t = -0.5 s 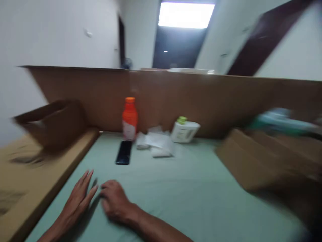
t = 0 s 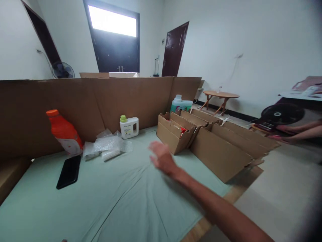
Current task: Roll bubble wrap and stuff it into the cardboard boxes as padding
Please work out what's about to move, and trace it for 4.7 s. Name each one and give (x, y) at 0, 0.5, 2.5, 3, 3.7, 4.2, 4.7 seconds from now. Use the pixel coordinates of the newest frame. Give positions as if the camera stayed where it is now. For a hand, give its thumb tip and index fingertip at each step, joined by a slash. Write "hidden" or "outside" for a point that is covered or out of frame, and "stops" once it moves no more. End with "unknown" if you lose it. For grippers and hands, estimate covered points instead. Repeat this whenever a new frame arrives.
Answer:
open cardboard box with red snack bag: (174, 133) (155, 149) (116, 175) (115, 168) (114, 157) stops
small bubble wrap sheet: hidden hidden (156, 156) (156, 156) (163, 166) (147, 201) (147, 200)
right hand: (151, 159)/(148, 152) (170, 154)/(169, 154) (154, 180)/(150, 168) unknown

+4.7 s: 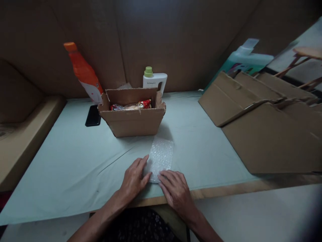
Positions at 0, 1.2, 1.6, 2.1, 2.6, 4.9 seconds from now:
open cardboard box with red snack bag: (133, 114) (133, 114) (133, 114) (133, 114) (132, 109) (132, 155)
small bubble wrap sheet: (160, 160) (154, 155) (152, 168) (165, 140) (146, 111) (112, 163)
left hand: (147, 173)/(148, 157) (146, 159)/(142, 147) (147, 168)/(141, 151) (126, 141)/(121, 119) (115, 123)/(121, 119) (103, 149)/(108, 145)
right hand: (162, 183)/(156, 177) (162, 164)/(157, 159) (159, 170)/(154, 169) (172, 147)/(170, 144) (154, 111)/(156, 114) (158, 163)/(154, 158)

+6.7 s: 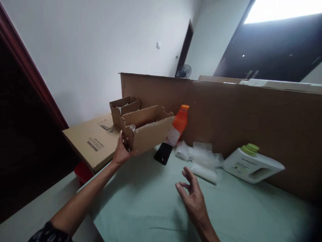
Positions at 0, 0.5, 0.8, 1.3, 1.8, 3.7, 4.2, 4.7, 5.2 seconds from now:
open cardboard box with red snack bag: (147, 128) (137, 118) (136, 118) (133, 120) stops
open cardboard box with white carton: hidden hidden hidden hidden hidden outside outside outside (263, 231)
long bubble wrap strip: (204, 173) (204, 173) (204, 173) (204, 173) (204, 173) (204, 173) (204, 173) (199, 174) (177, 205)
left hand: (137, 149)/(121, 130) (134, 130)/(120, 121) (134, 130)/(122, 123) (165, 184)/(163, 168) (166, 225)/(171, 211) outside/(193, 224) outside/(216, 185) (194, 178)/(200, 173) (161, 218)/(166, 213)

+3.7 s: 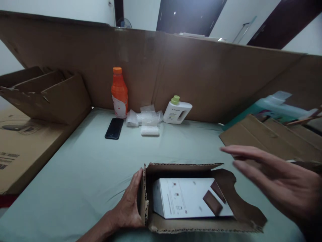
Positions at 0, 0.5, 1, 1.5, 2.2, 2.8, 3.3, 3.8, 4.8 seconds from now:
open cardboard box with white carton: (194, 198) (191, 158) (187, 152) (184, 147) (173, 130) stops
long bubble wrap strip: (150, 131) (150, 131) (147, 131) (130, 165) (129, 176) (129, 169) (128, 194) (126, 198) (156, 220)
short bubble wrap piece: hidden hidden hidden hidden (130, 191) (130, 191) (156, 235) (230, 180) (230, 180)
left hand: (149, 228)/(139, 172) (161, 172)/(154, 135) (144, 136)/(147, 131) (115, 184)/(119, 177) (150, 142)/(152, 130) (125, 169)/(126, 167) (117, 173)/(113, 165) (121, 166)/(120, 153) (146, 154)/(143, 137)

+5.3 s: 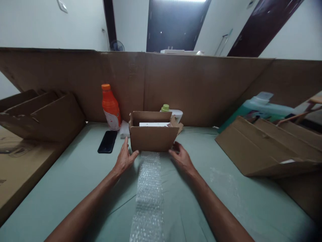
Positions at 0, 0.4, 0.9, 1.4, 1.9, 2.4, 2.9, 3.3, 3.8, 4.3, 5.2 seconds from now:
long bubble wrap strip: (149, 196) (149, 196) (149, 196) (149, 196) (149, 196) (149, 196) (149, 196) (149, 196) (149, 196) (146, 203) (144, 197)
short bubble wrap piece: (226, 188) (226, 188) (226, 188) (235, 234) outside outside outside (145, 222) (145, 228) (144, 229) (142, 220)
left hand: (137, 149)/(128, 135) outside/(126, 226) outside outside outside/(166, 218) (146, 213)/(147, 181) (148, 197)/(155, 179) (131, 188)/(138, 175) (132, 203)/(136, 182) outside/(137, 228) (133, 227)/(137, 210)

